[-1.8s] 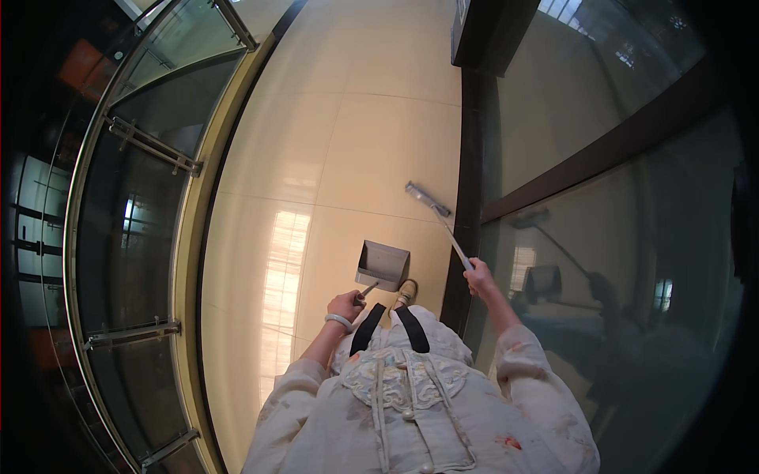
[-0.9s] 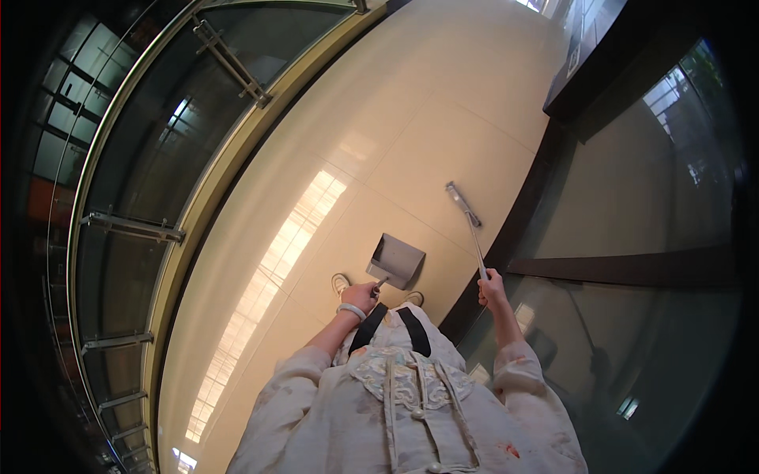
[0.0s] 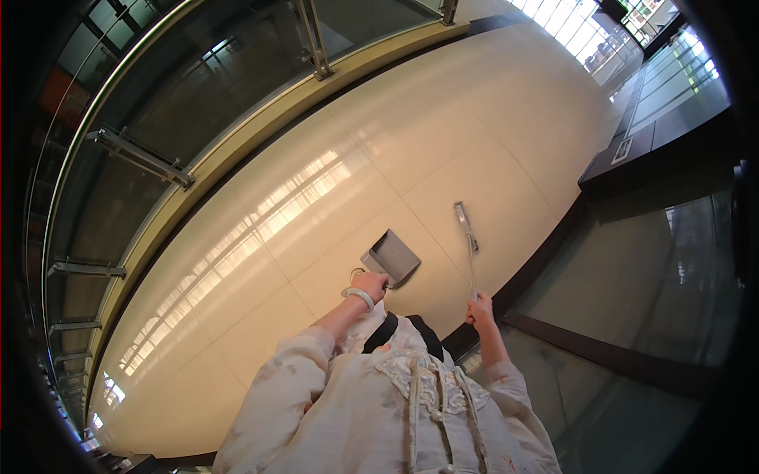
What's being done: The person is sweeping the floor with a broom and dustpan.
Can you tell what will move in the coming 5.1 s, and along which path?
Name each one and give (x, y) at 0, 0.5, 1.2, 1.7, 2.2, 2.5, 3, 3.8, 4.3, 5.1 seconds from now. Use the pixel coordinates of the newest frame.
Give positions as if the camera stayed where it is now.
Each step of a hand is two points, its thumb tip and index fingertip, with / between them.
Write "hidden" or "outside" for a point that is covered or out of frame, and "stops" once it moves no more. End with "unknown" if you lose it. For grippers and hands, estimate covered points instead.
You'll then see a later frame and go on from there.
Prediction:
grey long-handled broom: (468, 235) (380, 241) (354, 223) (429, 203) (463, 228) (505, 221) (523, 230) (544, 201) (492, 161) (496, 139)
grey long-handled dustpan: (390, 260) (360, 239) (332, 221) (380, 214) (451, 230) (473, 231) (498, 225) (501, 181) (478, 149) (459, 126)
left hand: (383, 289)/(385, 284) (355, 265)/(357, 260) (329, 246)/(331, 242) (366, 249)/(366, 245) (430, 255)/(429, 251) (450, 248)/(447, 244) (480, 250)/(480, 244) (480, 191)/(482, 189) (456, 155)/(456, 155) (439, 133)/(439, 133)
right hand: (468, 303)/(471, 298) (450, 304)/(452, 295) (410, 282)/(413, 270) (466, 284)/(468, 277) (487, 292)/(486, 285) (533, 299)/(531, 294) (524, 292)/(524, 287) (529, 250)/(531, 247) (523, 234)/(520, 231) (523, 199)/(521, 197)

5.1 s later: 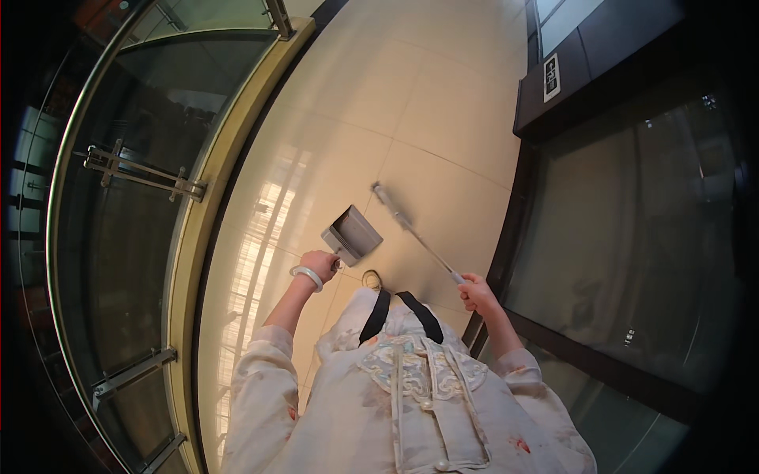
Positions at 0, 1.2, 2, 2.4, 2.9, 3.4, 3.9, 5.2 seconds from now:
grey long-handled broom: (401, 219) (530, 203) (537, 194) (516, 192) (524, 169) (468, 147) (474, 131) (481, 116)
grey long-handled dustpan: (351, 237) (460, 219) (489, 205) (488, 190) (472, 158) (456, 140) (440, 124) (439, 121)
left hand: (333, 266)/(334, 263) (425, 246)/(420, 245) (472, 225)/(468, 222) (480, 213)/(478, 210) (463, 178)/(463, 177) (449, 155)/(447, 156) (428, 141)/(429, 142) (431, 141)/(430, 140)
right hand: (458, 289)/(456, 278) (533, 258)/(535, 254) (549, 249)/(549, 243) (526, 252)/(527, 245) (531, 223)/(530, 218) (515, 211)/(512, 205) (486, 189)/(485, 182) (518, 199)/(516, 190)

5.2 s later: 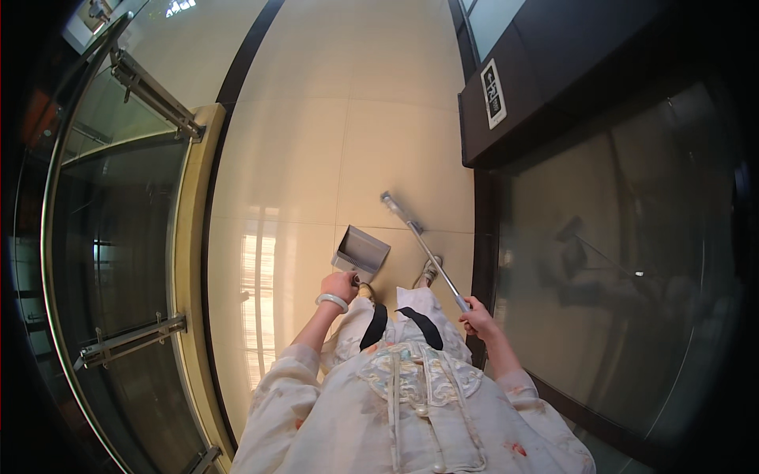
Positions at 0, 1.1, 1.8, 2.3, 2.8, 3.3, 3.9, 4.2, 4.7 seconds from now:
grey long-handled broom: (408, 222) (471, 203) (465, 192) (490, 149) (426, 144) (423, 143) (449, 91) (440, 109) (459, 76)
grey long-handled dustpan: (359, 255) (453, 207) (456, 193) (433, 160) (390, 145) (376, 141) (403, 119) (420, 115) (432, 107)
left hand: (356, 285)/(355, 282) (436, 235)/(431, 235) (450, 217)/(446, 217) (434, 185)/(431, 184) (398, 161)/(400, 160) (391, 154)/(393, 151) (397, 140)/(397, 138) (414, 137)/(413, 136) (429, 133)/(427, 132)
right hand: (461, 316)/(460, 301) (521, 264)/(516, 255) (520, 244)/(515, 237) (502, 205)/(504, 198) (489, 194)/(488, 188) (451, 181)/(450, 176) (473, 135)/(472, 132) (477, 151)/(475, 145) (492, 117)/(488, 114)

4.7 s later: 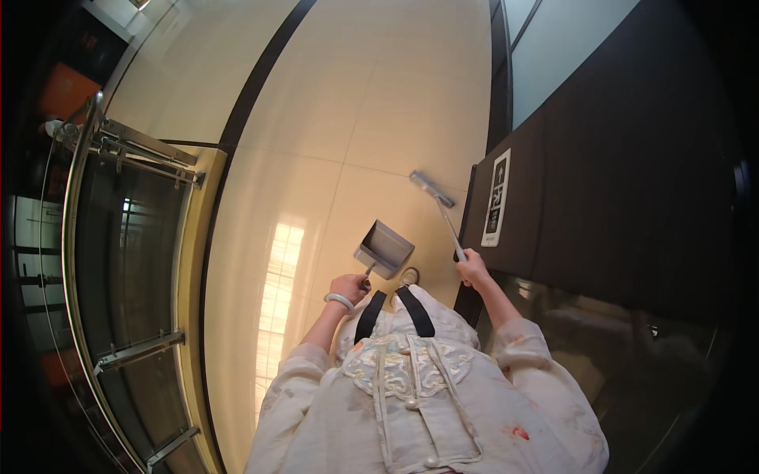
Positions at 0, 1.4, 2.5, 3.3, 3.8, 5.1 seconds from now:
grey long-handled broom: (438, 198) (446, 157) (438, 116) (418, 125) (346, 157) (365, 130)
grey long-handled dustpan: (383, 250) (388, 175) (390, 163) (358, 163) (332, 164) (310, 173)
left hand: (365, 289)/(366, 285) (378, 210)/(379, 206) (367, 202)/(366, 202) (348, 192)/(350, 189) (319, 194)/(319, 193) (296, 203)/(297, 203)
right hand: (460, 268)/(461, 256) (475, 238)/(478, 231) (466, 177)/(467, 170) (445, 179)/(446, 174) (424, 186)/(423, 181) (387, 189)/(388, 181)

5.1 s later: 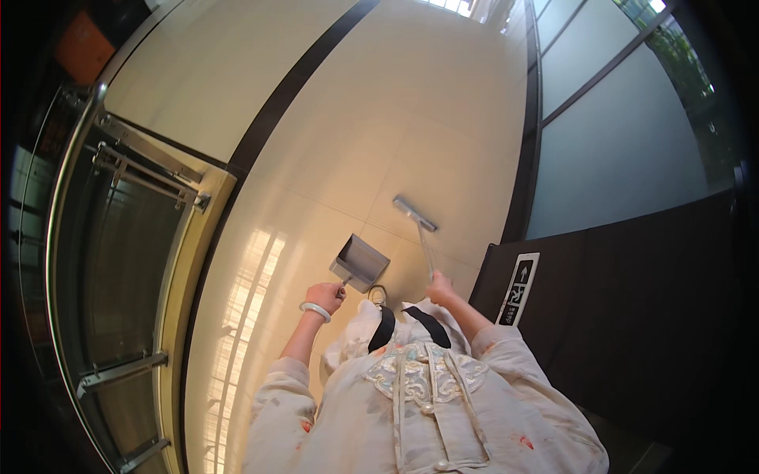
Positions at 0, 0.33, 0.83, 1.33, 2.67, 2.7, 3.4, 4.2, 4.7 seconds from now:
grey long-handled broom: (417, 220) (390, 243) (517, 198) (489, 186) (529, 182) (520, 181) (519, 158) (494, 125) (483, 110)
grey long-handled dustpan: (358, 264) (374, 250) (451, 207) (483, 198) (488, 168) (486, 167) (467, 133) (443, 119) (454, 114)
left hand: (341, 295)/(341, 294) (355, 275)/(352, 275) (421, 234)/(416, 233) (465, 210)/(461, 209) (472, 180)/(470, 181) (472, 180)/(469, 181) (456, 147)/(455, 148) (435, 133)/(434, 134) (444, 123)/(443, 125)
right hand: (432, 289)/(432, 279) (460, 302)/(456, 292) (520, 253)/(520, 248) (528, 254)/(523, 248) (514, 222)/(517, 219) (508, 222)/(510, 220) (506, 199)/(509, 194) (489, 167)/(491, 164) (521, 162)/(520, 161)

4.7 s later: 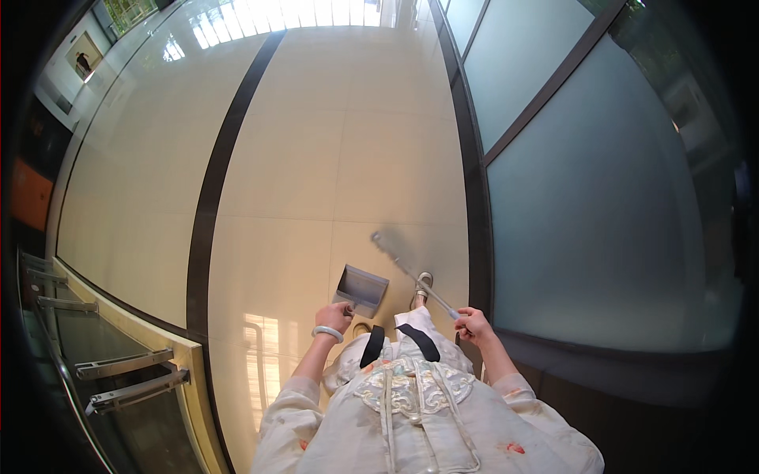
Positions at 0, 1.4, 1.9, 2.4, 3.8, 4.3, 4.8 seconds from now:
grey long-handled broom: (396, 258) (447, 199) (444, 203) (428, 225) (413, 155) (354, 168) (327, 174)
grey long-handled dustpan: (359, 292) (414, 240) (415, 241) (418, 234) (340, 189) (319, 189) (308, 190)
left hand: (350, 315)/(350, 313) (401, 274)/(400, 274) (406, 274)/(403, 273) (424, 262)/(421, 261) (344, 214)/(344, 214) (319, 217)/(318, 217) (310, 217)/(310, 218)
right hand: (454, 324)/(455, 312) (473, 255)/(472, 245) (504, 249)/(498, 240) (492, 265)/(487, 260) (438, 201)/(436, 196) (419, 186)/(415, 181) (395, 195)/(386, 190)

